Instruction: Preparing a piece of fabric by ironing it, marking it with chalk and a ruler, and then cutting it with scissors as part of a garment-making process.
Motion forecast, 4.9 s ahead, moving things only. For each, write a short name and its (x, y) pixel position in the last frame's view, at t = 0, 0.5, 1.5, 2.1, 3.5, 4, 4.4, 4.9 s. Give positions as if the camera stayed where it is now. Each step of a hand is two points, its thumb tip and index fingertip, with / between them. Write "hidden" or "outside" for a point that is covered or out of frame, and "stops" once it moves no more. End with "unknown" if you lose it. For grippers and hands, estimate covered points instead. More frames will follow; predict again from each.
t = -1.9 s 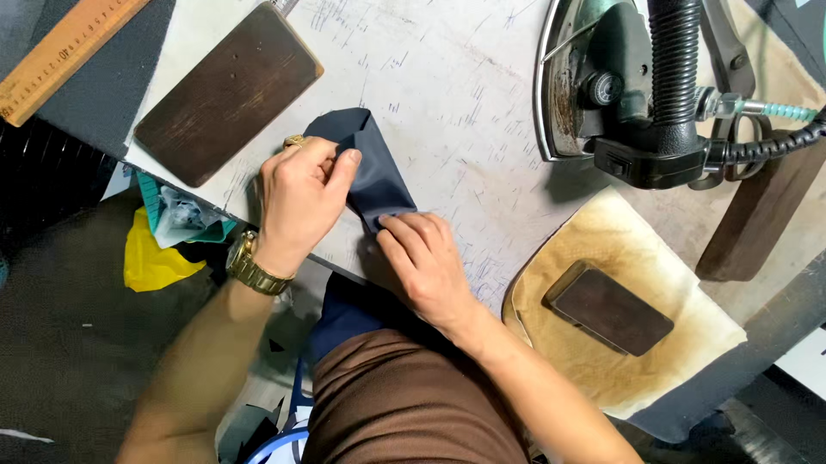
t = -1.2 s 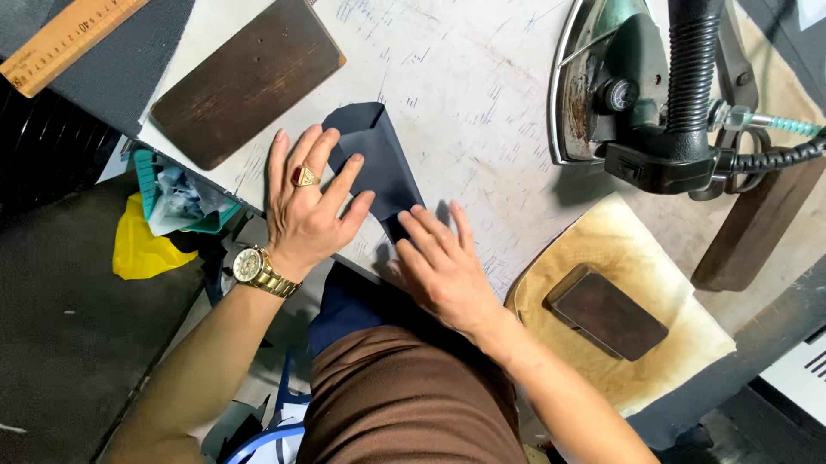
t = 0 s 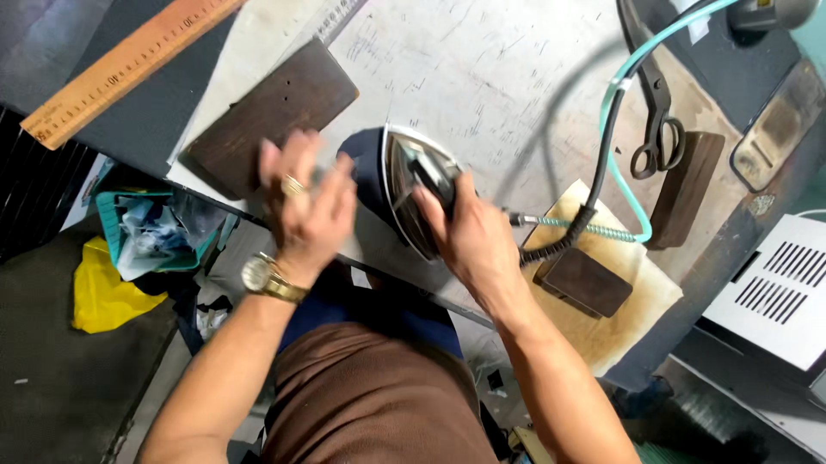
navy fabric piece: (366, 168) (366, 168) (366, 168) (366, 168) (458, 136) stops
steam iron: (426, 191) (437, 212) (511, 107) (575, 89) (589, 112) (589, 112) (589, 112) (568, 104)
large dark wooden block: (268, 119) (284, 110) (398, 169) (488, 250) (241, 144) stops
left hand: (348, 174)/(348, 154) (311, 141)/(291, 101) (440, 170)/(394, 147) (513, 269)/(500, 233) (438, 153)/(431, 150) (434, 189)/(439, 171) (432, 190)/(438, 170) (426, 189)/(433, 173)
right hand: (414, 195)/(451, 202) (435, 222)/(459, 229) (511, 65)/(536, 71) (592, 24)/(609, 40) (446, 208)/(442, 199) (447, 209)/(446, 202) (446, 213)/(446, 205) (584, 71)/(617, 68)

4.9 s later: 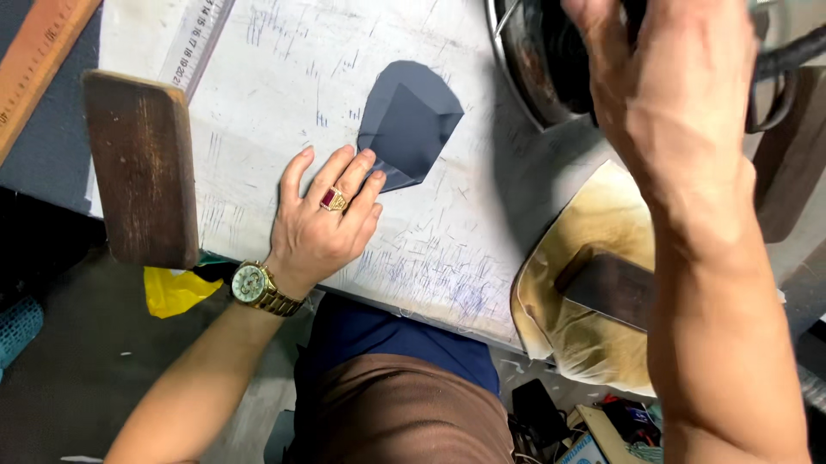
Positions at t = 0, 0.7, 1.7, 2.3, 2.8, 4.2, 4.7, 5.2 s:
navy fabric piece: (409, 125) (399, 116) (408, 113) (408, 113) (408, 113) (370, 140) stops
steam iron: (568, 52) (470, 211) (356, 177) (543, 124) (624, 93) stops
large dark wooden block: (142, 170) (142, 170) (206, 176) (403, 171) (285, 102) (151, 85) stops
left hand: (375, 195)/(381, 175) (376, 195)/(376, 174) (250, 205)/(194, 170) (428, 202)/(436, 162) (329, 133)/(293, 79) (377, 191)/(378, 164) (383, 192)/(374, 163) (377, 193)/(377, 173)
right hand: outside (452, 256)/(478, 206) (325, 239)/(356, 168) (555, 97)/(597, 92) (605, 145)/(606, 133) (389, 238)/(388, 219) (393, 245)/(395, 229) (389, 247)/(393, 229)

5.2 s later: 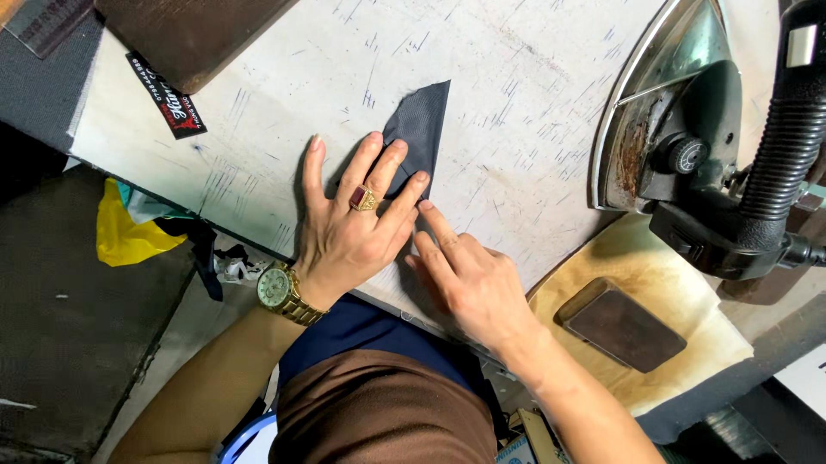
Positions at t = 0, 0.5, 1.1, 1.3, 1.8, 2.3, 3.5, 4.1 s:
steam iron: (690, 144) (690, 144) (690, 144) (690, 144) (690, 144) (690, 144) (690, 144) (561, 194)
right hand: (414, 254)/(422, 236) (412, 254)/(421, 237) (410, 252)/(420, 232) (410, 253)/(419, 232) (411, 254)/(420, 235) (410, 254)/(422, 234) (434, 261)/(448, 237) (567, 213)/(598, 179)

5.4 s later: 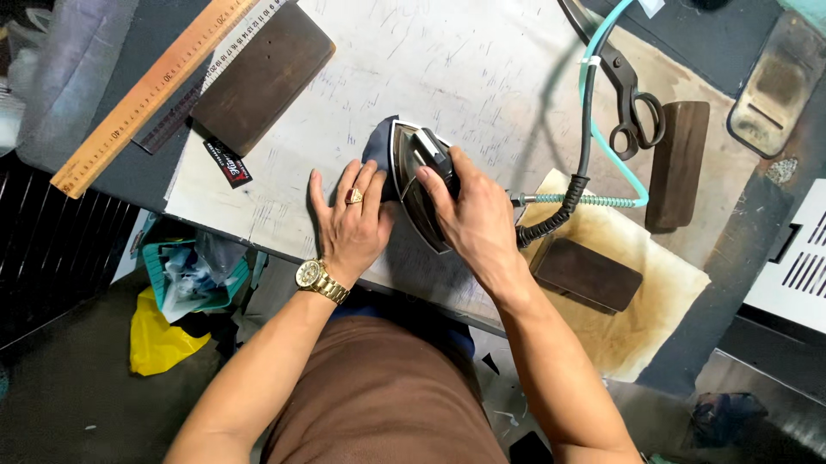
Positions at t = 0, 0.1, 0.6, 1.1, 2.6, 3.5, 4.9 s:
navy fabric piece: (378, 148) (377, 148) (373, 171) (373, 171) (373, 171) (384, 149) (385, 147)
steam iron: (426, 180) (425, 178) (431, 165) (435, 114) hidden (504, 82) (504, 82)
large dark wooden block: (262, 80) (262, 80) (279, 75) (411, 189) (277, 133) (271, 151) (271, 151)
left hand: (385, 200)/(383, 174) (385, 201)/(384, 174) (306, 102)/(290, 58) (425, 206)/(404, 179) (305, 156)/(294, 133) (391, 196)/(395, 175) (391, 194)/(398, 174)
right hand: (418, 173)/(446, 156) (417, 164)/(446, 149) (425, 152)/(450, 129) (427, 100)/(444, 75) unknown

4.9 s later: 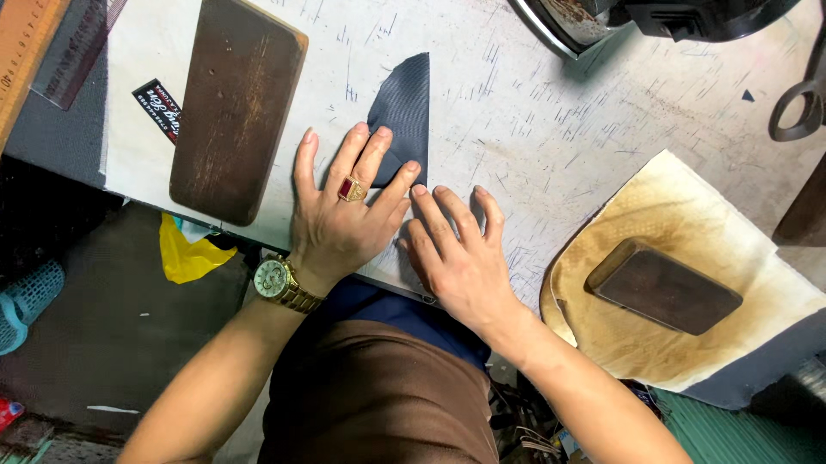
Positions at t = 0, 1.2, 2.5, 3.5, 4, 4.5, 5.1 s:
navy fabric piece: (401, 119) (399, 123) (388, 119) (384, 145) stops
steam iron: (626, 15) hidden (457, 176) (460, 153) outside outside outside
large dark wooden block: (239, 110) (239, 110) (239, 110) (241, 85) (407, 126) (477, 228) (204, 172)
left hand: (407, 189)/(418, 162) (396, 191)/(403, 172) (393, 200)/(400, 175) (280, 123)/(217, 61) (449, 136)/(407, 105) (504, 245)/(483, 217) (340, 204)/(344, 193)

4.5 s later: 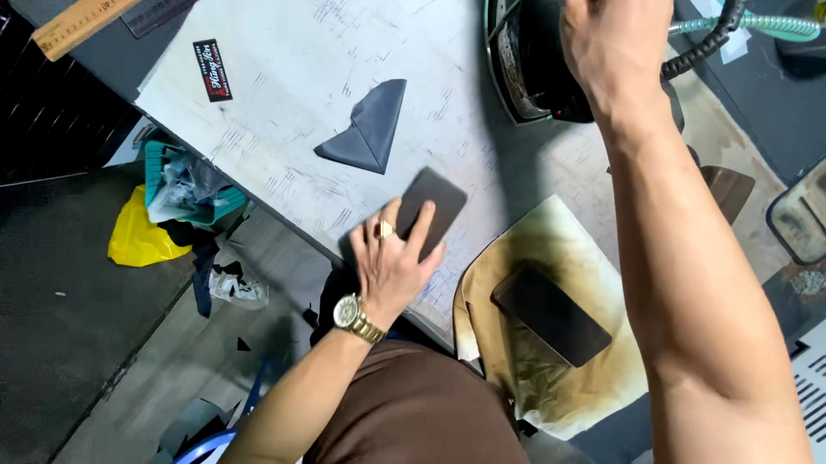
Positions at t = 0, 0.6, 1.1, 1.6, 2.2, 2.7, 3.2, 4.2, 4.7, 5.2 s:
navy fabric piece: (369, 131) (369, 131) (412, 148) (420, 173) (420, 173) hidden hidden hidden hidden hidden
steam iron: (517, 49) (549, 58) (549, 58) (549, 58) (549, 58) (549, 58) (516, 91) (401, 158) (366, 197) (412, 144)
large dark wooden block: (421, 219) (229, 107) stops
small dark wooden block: (551, 314) (551, 314) (551, 314) (560, 331) (641, 368) (631, 373) stops
scorched cream pressing cloth: (552, 316) (552, 316) (552, 316) (552, 316) (540, 320) (422, 217) (413, 199) stops
left hand: (439, 238)/(426, 200) (323, 158)/(329, 148) (305, 130)/(312, 109) (426, 252)/(434, 251) (480, 226)/(481, 225) (338, 106)/(340, 79) (261, 144)/(251, 102) (250, 138)/(240, 101) stops

